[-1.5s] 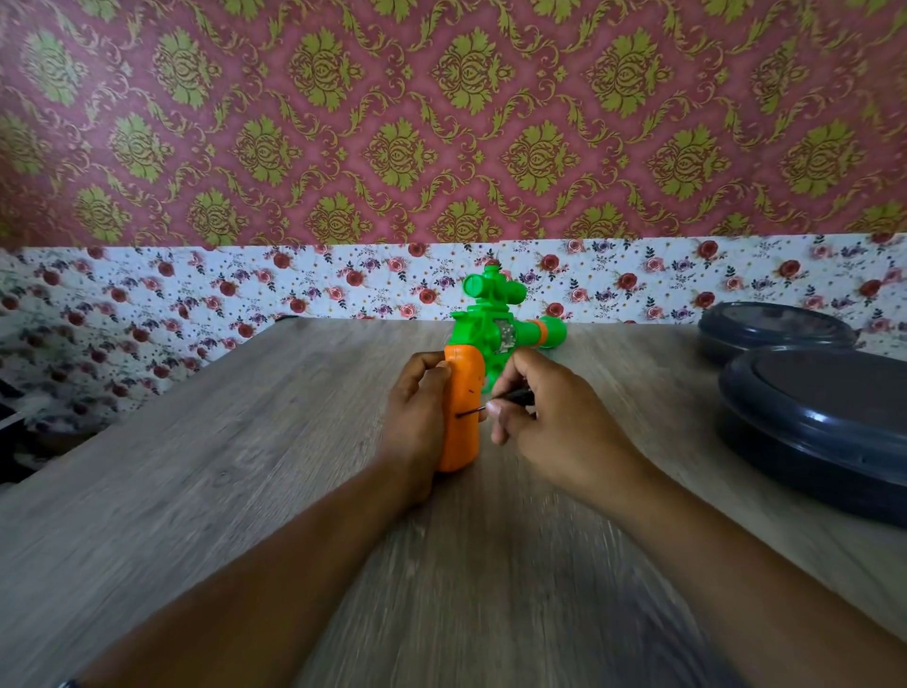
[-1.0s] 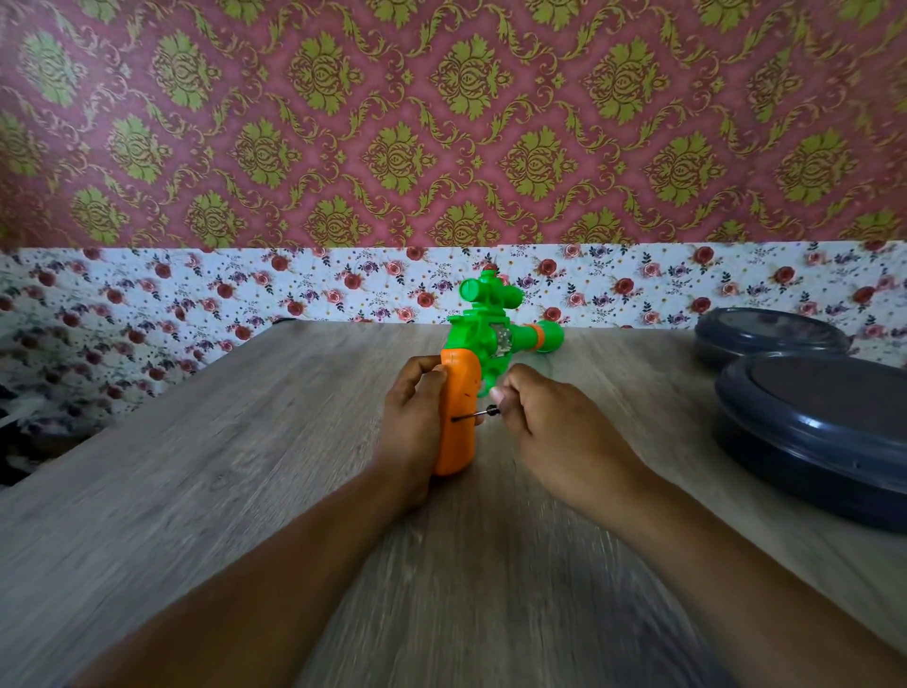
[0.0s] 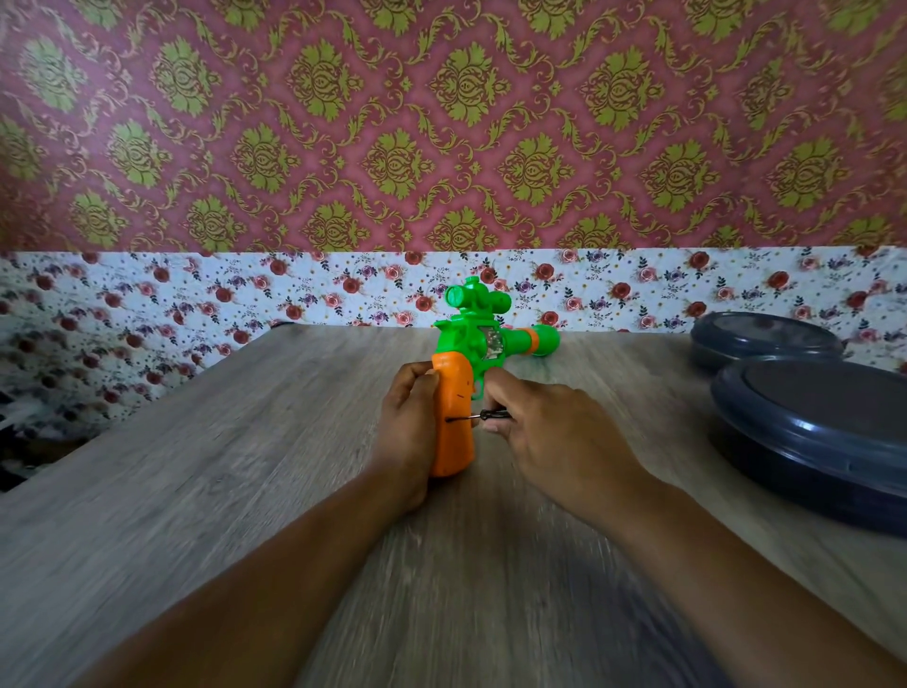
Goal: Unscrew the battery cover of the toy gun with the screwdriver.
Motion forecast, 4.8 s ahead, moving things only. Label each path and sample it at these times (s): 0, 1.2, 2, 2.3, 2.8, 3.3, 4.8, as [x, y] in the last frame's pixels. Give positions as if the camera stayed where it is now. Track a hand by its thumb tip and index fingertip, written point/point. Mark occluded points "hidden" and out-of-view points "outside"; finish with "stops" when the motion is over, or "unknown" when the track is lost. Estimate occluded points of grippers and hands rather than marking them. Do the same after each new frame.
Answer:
right hand: [475, 421]/[484, 409] [479, 404]/[490, 408] [476, 395]/[489, 402] [482, 396]/[501, 413] [484, 390]/[503, 425] [477, 393]/[492, 412] [478, 397]/[500, 426]

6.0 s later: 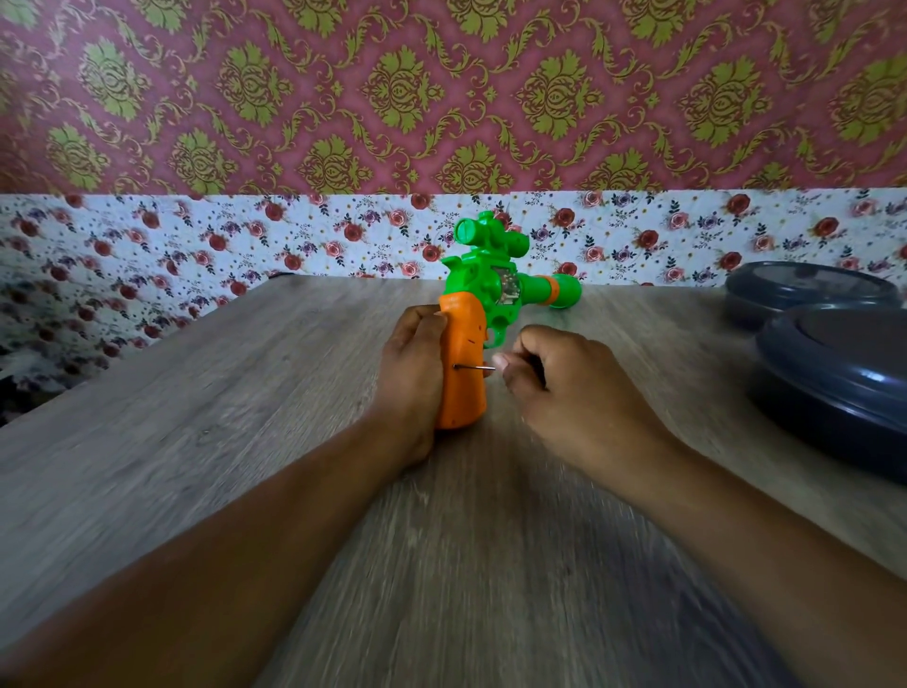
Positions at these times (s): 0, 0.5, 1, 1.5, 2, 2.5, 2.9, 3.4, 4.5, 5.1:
small black screwdriver: [502, 369] [503, 363] [502, 365] [504, 358] [507, 359] [506, 367] [508, 358] [506, 361] [555, 336] [522, 368]
left hand: [439, 309]/[459, 313] [441, 309]/[461, 310] [438, 309]/[459, 312] [436, 313]/[459, 322] [437, 312]/[458, 319] [439, 310]/[460, 322] [442, 313]/[463, 322] [440, 313]/[461, 318] [461, 311]/[481, 312] [459, 318]/[479, 313]
right hand: [488, 349]/[512, 377] [497, 326]/[511, 372] [491, 332]/[507, 376] [492, 350]/[499, 365] [502, 361]/[501, 361] [492, 359]/[502, 369] [494, 361]/[487, 362] [487, 351]/[501, 365] [534, 330]/[514, 339] [486, 356]/[489, 369]

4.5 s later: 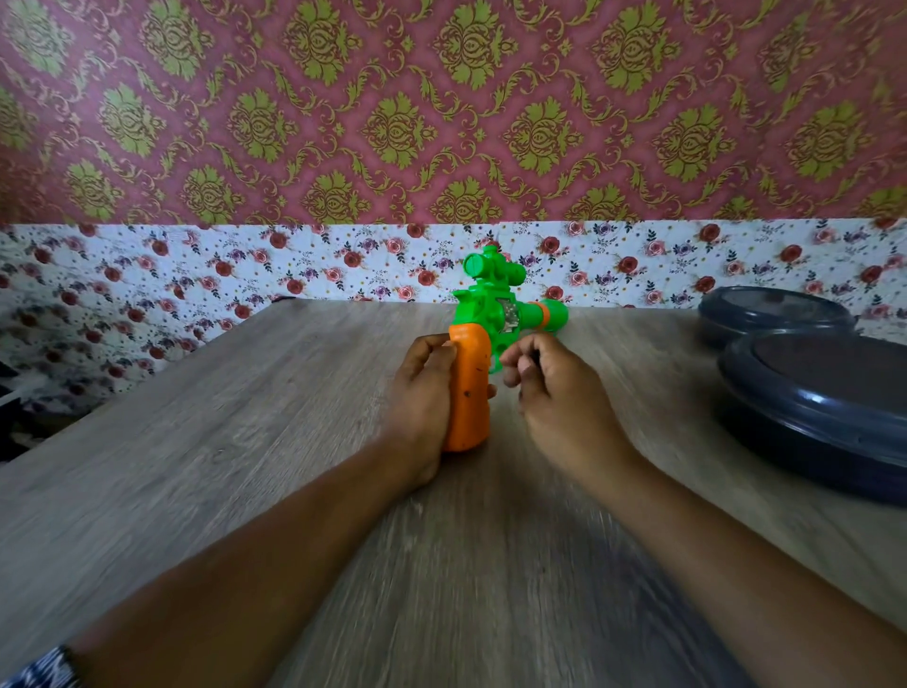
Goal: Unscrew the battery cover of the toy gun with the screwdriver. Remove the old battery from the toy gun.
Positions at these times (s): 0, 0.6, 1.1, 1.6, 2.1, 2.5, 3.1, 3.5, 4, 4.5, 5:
green and orange toy gun: [489, 322] [486, 325] [484, 326] [483, 321] [473, 324] [478, 322] [495, 323] [461, 331] stops
small black screwdriver: [534, 362] [506, 391] [489, 393] [495, 398] [535, 441] [542, 387] [520, 397] [607, 429] [610, 403] [613, 382] [523, 327]
orange battery cover: [475, 392] [470, 398] [466, 395] [464, 389] [464, 387] [478, 392] [491, 395] [552, 403] [577, 415] [557, 399] [557, 399]
tiny screw: [468, 393] hidden hidden hidden hidden [504, 471] stops
left hand: [452, 339]/[470, 340] [450, 345]/[468, 340] [448, 350]/[469, 350] [445, 346]/[466, 350] [489, 383]/[446, 342] [475, 336]/[463, 342] [439, 320]/[502, 347] [413, 324]/[455, 344] [429, 335]/[459, 353] [434, 345]/[455, 356] [433, 347]/[447, 351]
right hand: [516, 356]/[498, 365] [474, 380]/[476, 391] [473, 369]/[476, 368] [475, 393]/[486, 395] [509, 460]/[514, 460] [482, 389]/[499, 404] [476, 421]/[502, 429] [526, 383]/[559, 390] [592, 410]/[592, 407] [605, 401]/[608, 376] [519, 309]/[513, 310]

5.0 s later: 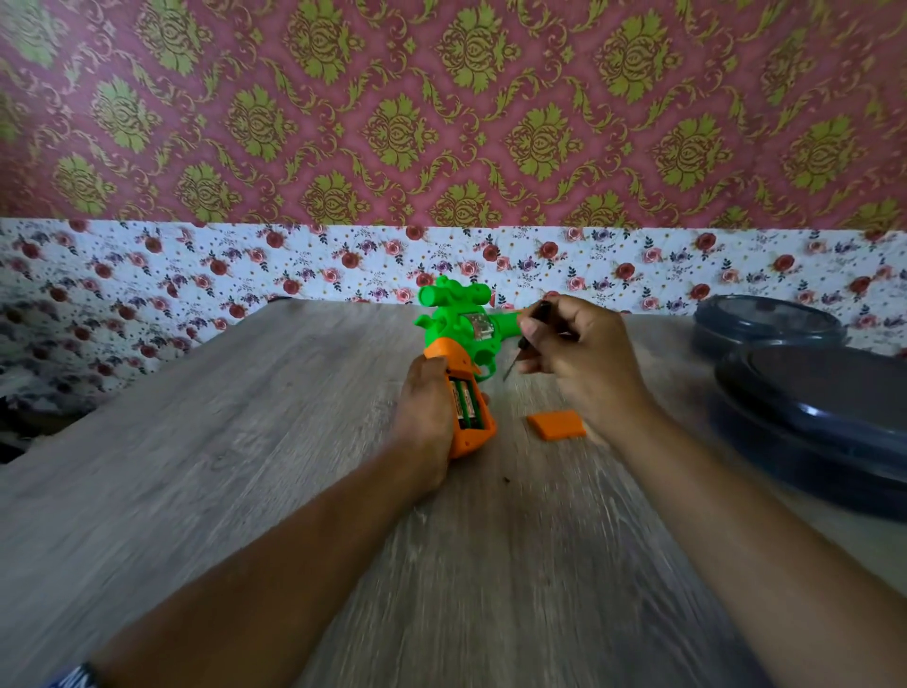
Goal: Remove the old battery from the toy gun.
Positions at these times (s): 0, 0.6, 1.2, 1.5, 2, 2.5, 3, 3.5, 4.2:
small black screwdriver: [527, 338] [504, 356] [498, 358] [494, 363] [505, 329] [518, 325] [497, 371] [515, 345] [508, 357]
left hand: [435, 354]/[448, 357] [439, 359]/[462, 366] [443, 355]/[465, 363] [446, 361]/[470, 369] [456, 361]/[477, 359] [447, 354]/[471, 347] [449, 353]/[470, 344] [446, 350]/[468, 346] [455, 349]/[475, 346]
right hand: [523, 319]/[519, 320] [497, 345]/[498, 347] [487, 353]/[488, 354] [476, 357]/[482, 358] [485, 321]/[489, 328] [503, 322]/[493, 333] [494, 380]/[473, 360] [491, 341]/[490, 349] [508, 343]/[492, 359]

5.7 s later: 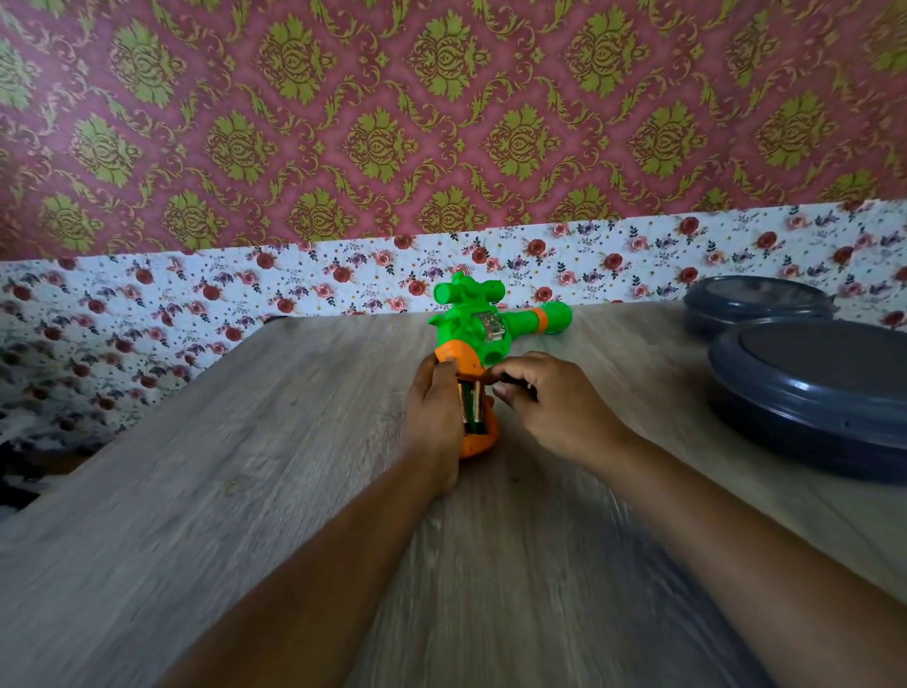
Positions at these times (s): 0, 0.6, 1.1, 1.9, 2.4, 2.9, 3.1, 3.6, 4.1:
small black screwdriver: [510, 380] [528, 381] [610, 399] [515, 357] [503, 367] [498, 355] [493, 346] [491, 339] [520, 347]
AA battery: [478, 404] [499, 405] [586, 433] [575, 431] stops
left hand: [447, 357]/[466, 350] [449, 356]/[459, 347] [446, 354]/[459, 351] [450, 359]/[473, 362] [465, 358]/[484, 355] [462, 355]/[485, 349] [460, 358]/[486, 349] [469, 344]/[477, 339] [469, 364]/[451, 347]
right hand: [492, 379]/[479, 376] [497, 388]/[489, 377] [588, 426]/[588, 416] [512, 339]/[498, 342] [496, 359]/[481, 359] [503, 337]/[483, 360] [495, 316]/[484, 345] [486, 306]/[481, 340] [524, 309]/[509, 337]

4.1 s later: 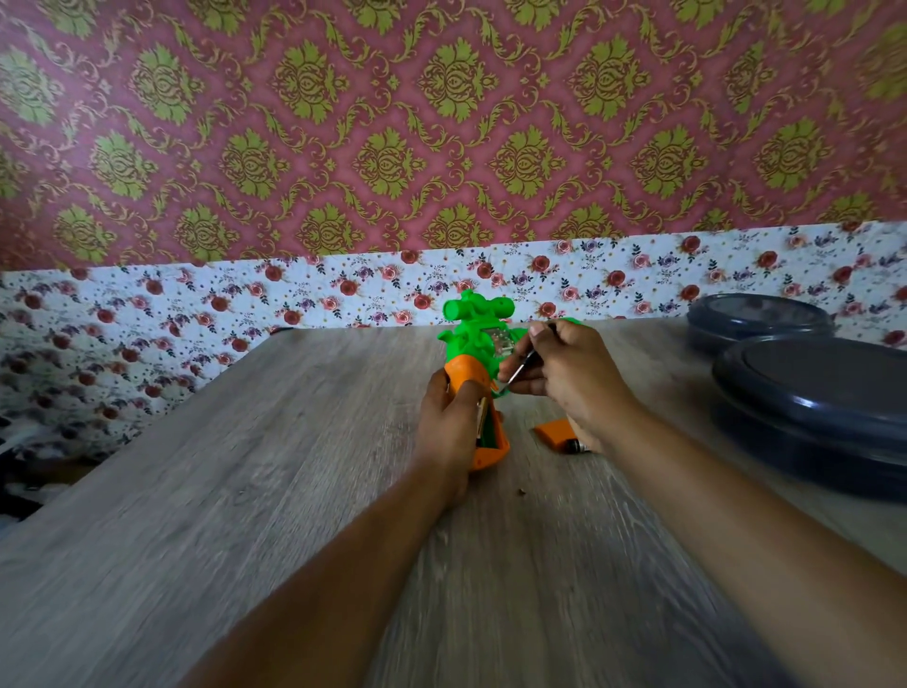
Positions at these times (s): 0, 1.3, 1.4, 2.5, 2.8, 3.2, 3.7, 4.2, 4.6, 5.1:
small black screwdriver: [527, 360] [641, 400] [641, 403] [540, 364] [522, 378] [527, 372] [546, 363] [542, 383] [539, 398] [678, 428]
AA battery: [482, 420] [606, 444] [605, 445] hidden hidden hidden [592, 451] stops
AA battery: hidden [469, 423] [469, 424] [476, 422] [479, 424] [488, 422] [482, 422] [484, 423] [498, 430] [618, 456]
left hand: [476, 377]/[458, 360] [461, 374]/[474, 378] [462, 373]/[474, 377] [454, 369]/[483, 376] [465, 363]/[492, 375] [484, 368]/[493, 369] [481, 381]/[476, 370] [488, 387]/[487, 379] [477, 370]/[493, 377] [449, 360]/[469, 376]
right hand: [532, 323]/[517, 351] [602, 432]/[625, 409] [605, 437]/[630, 411] [511, 357]/[503, 373] [497, 375]/[486, 383] [530, 344]/[514, 371] [550, 331]/[534, 357] [520, 372]/[517, 388] [499, 419]/[504, 409] [639, 452]/[636, 443]

